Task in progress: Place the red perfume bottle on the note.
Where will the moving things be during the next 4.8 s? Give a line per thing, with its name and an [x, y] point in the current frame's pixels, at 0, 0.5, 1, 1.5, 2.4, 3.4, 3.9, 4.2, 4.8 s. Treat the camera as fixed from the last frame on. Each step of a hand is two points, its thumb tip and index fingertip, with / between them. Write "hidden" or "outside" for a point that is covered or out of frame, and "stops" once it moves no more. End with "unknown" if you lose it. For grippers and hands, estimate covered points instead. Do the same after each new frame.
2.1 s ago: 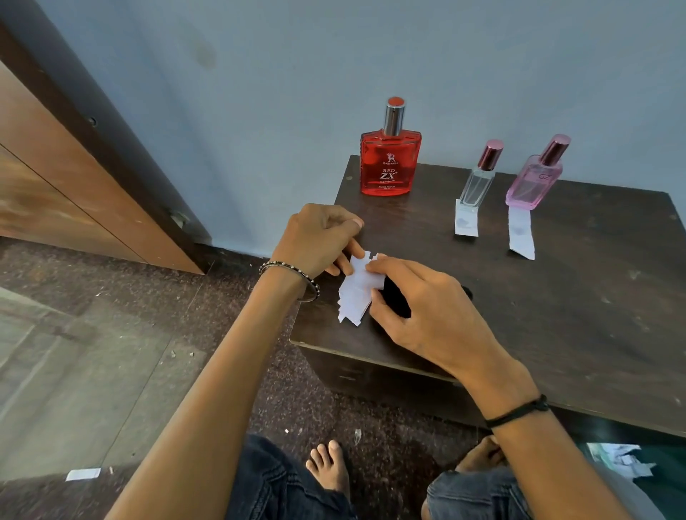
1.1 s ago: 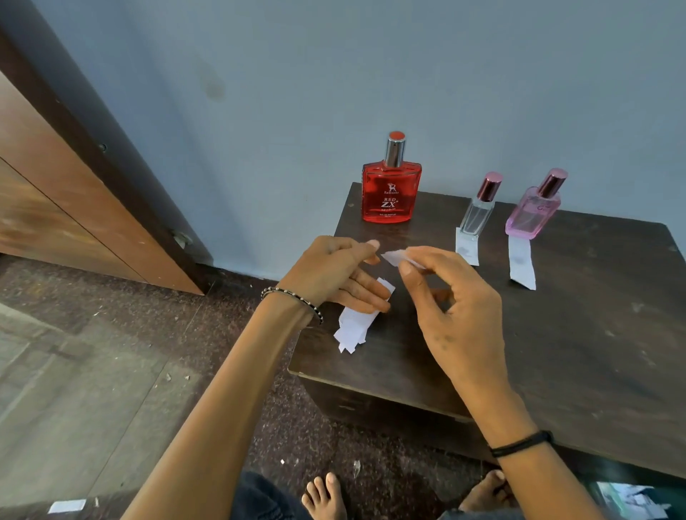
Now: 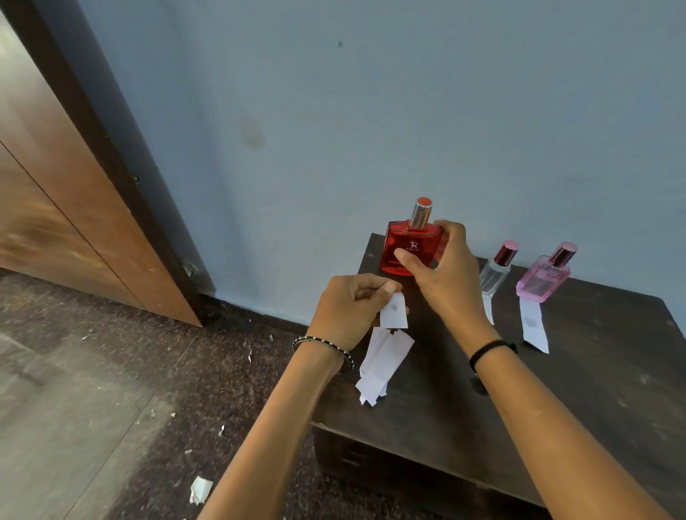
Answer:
red perfume bottle: [411, 248] [469, 288] [493, 358] [505, 350] [545, 358] [517, 368] [506, 368] [542, 366] [576, 369]
silver and red bottle cap: [421, 212] [490, 222] [484, 281] [481, 280] [461, 277] [479, 297] [482, 308] [475, 303] [460, 286]
short white paper note: [393, 311] [396, 302] hidden hidden [467, 297] [481, 322] [484, 330] [484, 323] [475, 302]
left hand: [390, 284]/[395, 286] [389, 277]/[398, 279] [485, 273]/[480, 298] [499, 267]/[477, 305] [466, 260]/[466, 278] [489, 282]/[481, 297] [495, 293]/[481, 304] [485, 285]/[469, 301] [467, 266]/[461, 284]
right hand: [394, 250]/[431, 223] [464, 266]/[481, 253] [495, 336]/[487, 310] [488, 342]/[508, 300] [551, 343]/[513, 305] [478, 371]/[511, 304] [461, 374]/[500, 315] [489, 362]/[559, 312] [591, 330]/[535, 323]

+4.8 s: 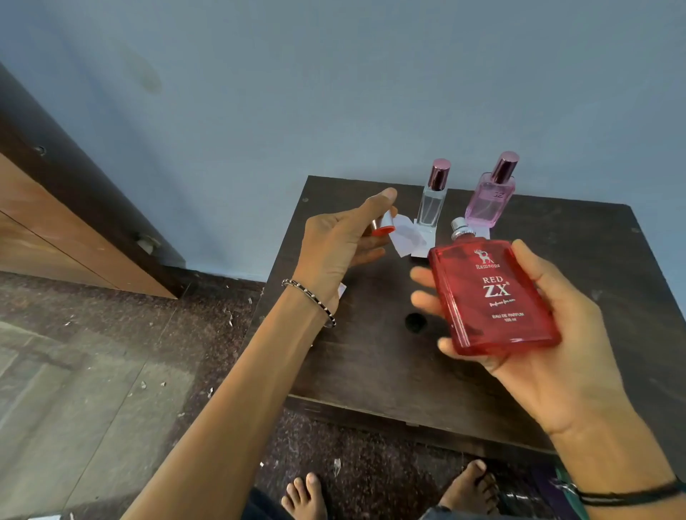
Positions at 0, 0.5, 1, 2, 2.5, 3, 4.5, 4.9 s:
red perfume bottle: [493, 296] [443, 316] [430, 294] [488, 294] [506, 292] [530, 298] outside outside
silver and red bottle cap: [381, 220] [393, 221] [414, 223] [467, 218] [493, 216] [522, 220] outside outside
short white paper note: [405, 236] [424, 236] [442, 235] [481, 231] [492, 226] hidden [553, 249] [553, 249]
left hand: [389, 196]/[392, 218] [400, 200]/[409, 224] [420, 204]/[413, 236] [477, 209]/[468, 242] [490, 214]/[492, 240] [487, 200]/[489, 249] [555, 295]/[546, 288] [571, 295]/[541, 289]
right hand: [514, 250]/[450, 250] [425, 305]/[415, 309] [416, 302]/[408, 285] [471, 274]/[509, 243] [490, 274]/[536, 233] [512, 276]/[558, 235] outside outside

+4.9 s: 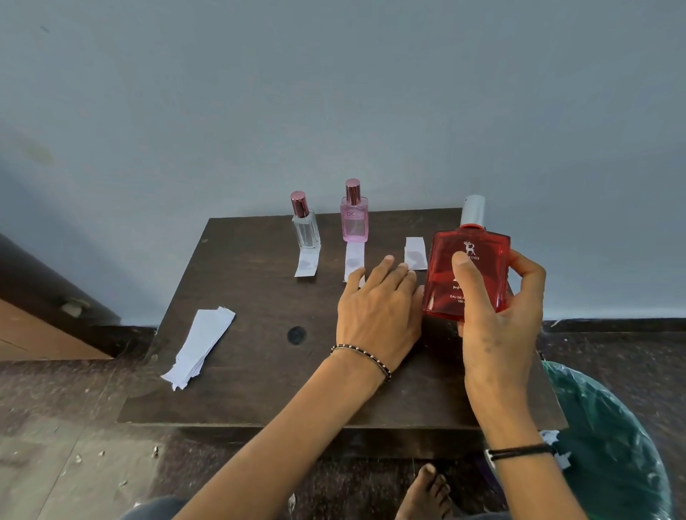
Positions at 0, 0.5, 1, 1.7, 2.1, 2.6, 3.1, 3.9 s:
red perfume bottle: [467, 274] [451, 273] [436, 248] [410, 210] [416, 211] stops
silver and red bottle cap: [473, 211] [447, 211] [438, 184] [416, 169] [423, 170] stops
stack of white paper strips: [199, 345] [199, 345] [199, 345] [199, 345] [199, 345] [199, 345] [215, 332] [197, 344]
left hand: [416, 288]/[407, 287] [404, 285]/[400, 283] [399, 284]/[397, 247] [403, 281]/[400, 245] [403, 282]/[400, 247] [363, 294]/[371, 279] [192, 301]/[204, 299] [147, 327]/[173, 303]
right hand: [462, 256]/[498, 246] [453, 257]/[491, 246] [437, 236]/[459, 222] [413, 216]/[426, 191] [420, 235]/[437, 203] [404, 283]/[421, 267] [231, 342]/[236, 327] [197, 366]/[211, 312]

